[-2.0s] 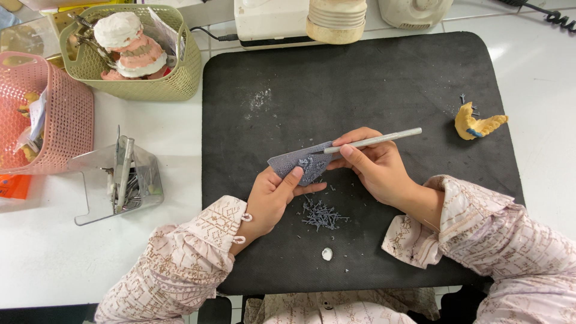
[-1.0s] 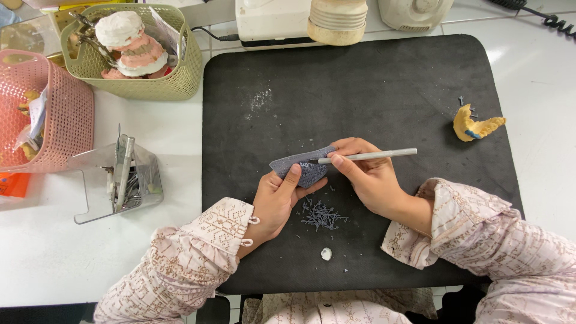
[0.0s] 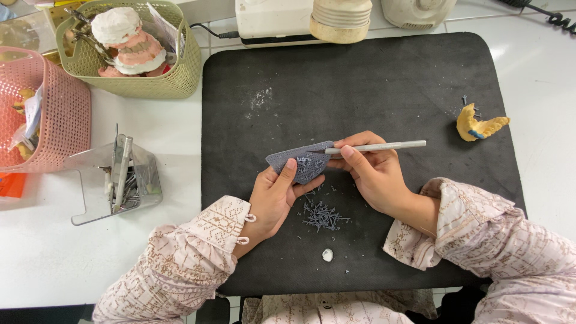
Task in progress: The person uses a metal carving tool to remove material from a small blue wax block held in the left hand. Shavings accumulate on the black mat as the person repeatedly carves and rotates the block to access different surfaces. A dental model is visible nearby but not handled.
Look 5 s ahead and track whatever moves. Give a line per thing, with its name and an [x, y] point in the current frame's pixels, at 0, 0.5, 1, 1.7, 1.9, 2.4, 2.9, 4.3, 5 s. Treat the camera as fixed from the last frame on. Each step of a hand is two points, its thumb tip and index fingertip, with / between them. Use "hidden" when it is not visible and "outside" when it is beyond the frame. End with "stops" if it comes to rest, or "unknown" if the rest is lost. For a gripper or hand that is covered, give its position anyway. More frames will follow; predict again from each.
blue-gray wax block: [302, 161] [303, 162] [303, 166] [303, 168] [303, 169] [306, 174] [301, 164] [303, 164] [305, 168]
left hand: [291, 159]/[312, 161] [292, 159]/[312, 161] [293, 162]/[314, 165] [293, 164]/[313, 168] [293, 165]/[312, 169] [299, 168]/[314, 172] [291, 160]/[310, 162] [308, 174]/[316, 170] [310, 177]/[317, 175]

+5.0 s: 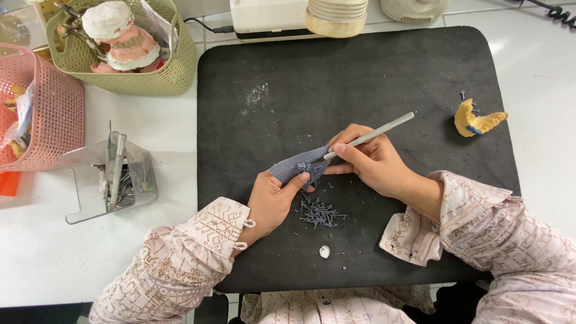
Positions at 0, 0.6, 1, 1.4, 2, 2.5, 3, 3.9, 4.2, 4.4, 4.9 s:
blue-gray wax block: [301, 166] [300, 160] [299, 158] [300, 161] [301, 167] [294, 157] [274, 147] [286, 155] [290, 157] [292, 159] [289, 163]
metal carving knife: [364, 139] [365, 140] [367, 137] [366, 140] [366, 141] [357, 143] [338, 146] [358, 144] [361, 141] [359, 141] [356, 143]
left hand: [307, 175]/[314, 173] [305, 170]/[314, 167] [302, 169]/[312, 163] [302, 172]/[313, 166] [303, 174]/[313, 170] [296, 168]/[301, 159] [272, 160]/[276, 148] [270, 151]/[273, 140] [275, 157]/[273, 146] [284, 164]/[282, 152] [286, 174]/[292, 155]
right hand: [339, 145]/[334, 151] [343, 144]/[336, 149] [348, 140]/[339, 142] [345, 144]/[338, 148] [343, 145]/[339, 151] [339, 144]/[331, 147] [322, 145]/[313, 146] [337, 143]/[329, 142] [343, 140]/[334, 139] [341, 141]/[333, 140] [336, 143]/[331, 144]

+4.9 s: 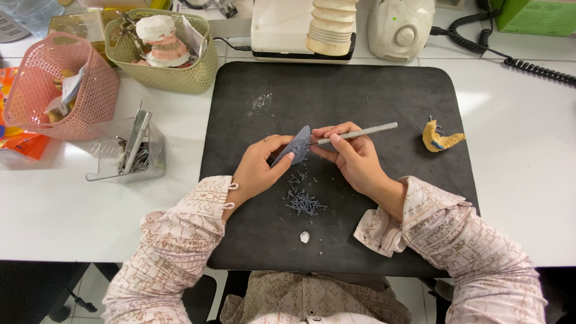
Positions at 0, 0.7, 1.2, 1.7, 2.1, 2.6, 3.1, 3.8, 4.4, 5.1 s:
blue-gray wax block: [295, 147] [291, 155] [296, 151] [300, 157] [296, 152] [294, 152] [295, 153] stops
metal carving knife: [352, 135] [347, 135] [346, 136] [340, 146] [351, 138] [349, 139] [345, 134] [351, 140] [347, 139] [344, 142]
left hand: [292, 156]/[298, 141] [292, 163]/[297, 148] [296, 151]/[299, 147] [298, 156]/[302, 153] [293, 149]/[296, 146] [293, 148]/[295, 144] [294, 150]/[298, 145] [293, 149]/[298, 144] [295, 155]/[299, 150] [295, 156]/[298, 152]
right hand: [336, 134]/[331, 134] [332, 138]/[325, 140] [326, 142]/[321, 144] [317, 155]/[316, 157] [329, 143]/[323, 145] [328, 143]/[321, 143] [325, 142]/[321, 143] [329, 145]/[323, 144] [325, 147]/[322, 148] [319, 152]/[317, 151]

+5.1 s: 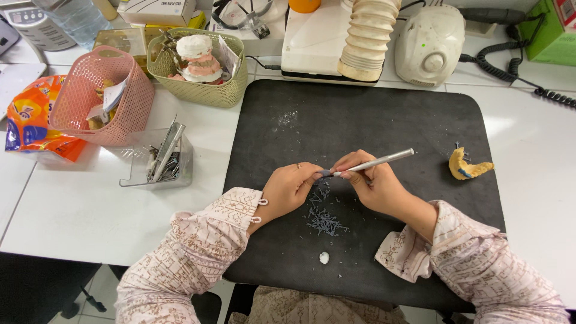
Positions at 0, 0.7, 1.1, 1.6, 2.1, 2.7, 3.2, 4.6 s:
metal carving knife: [369, 164] [370, 160] [372, 165] [370, 171] [370, 162] [377, 165] [380, 168] [359, 182]
left hand: [319, 175]/[322, 171] [320, 171]/[323, 167] [322, 176]/[325, 171] [326, 181]/[325, 176] [325, 179]/[327, 175] [323, 174]/[325, 171] [308, 162]/[315, 165] [324, 185]/[329, 167]
right hand: [343, 173]/[341, 171] [349, 167]/[343, 168] [345, 174]/[343, 173] [343, 181]/[339, 177] [348, 171]/[343, 173] [353, 172]/[348, 172] [359, 170]/[352, 164] [341, 181]/[344, 172]

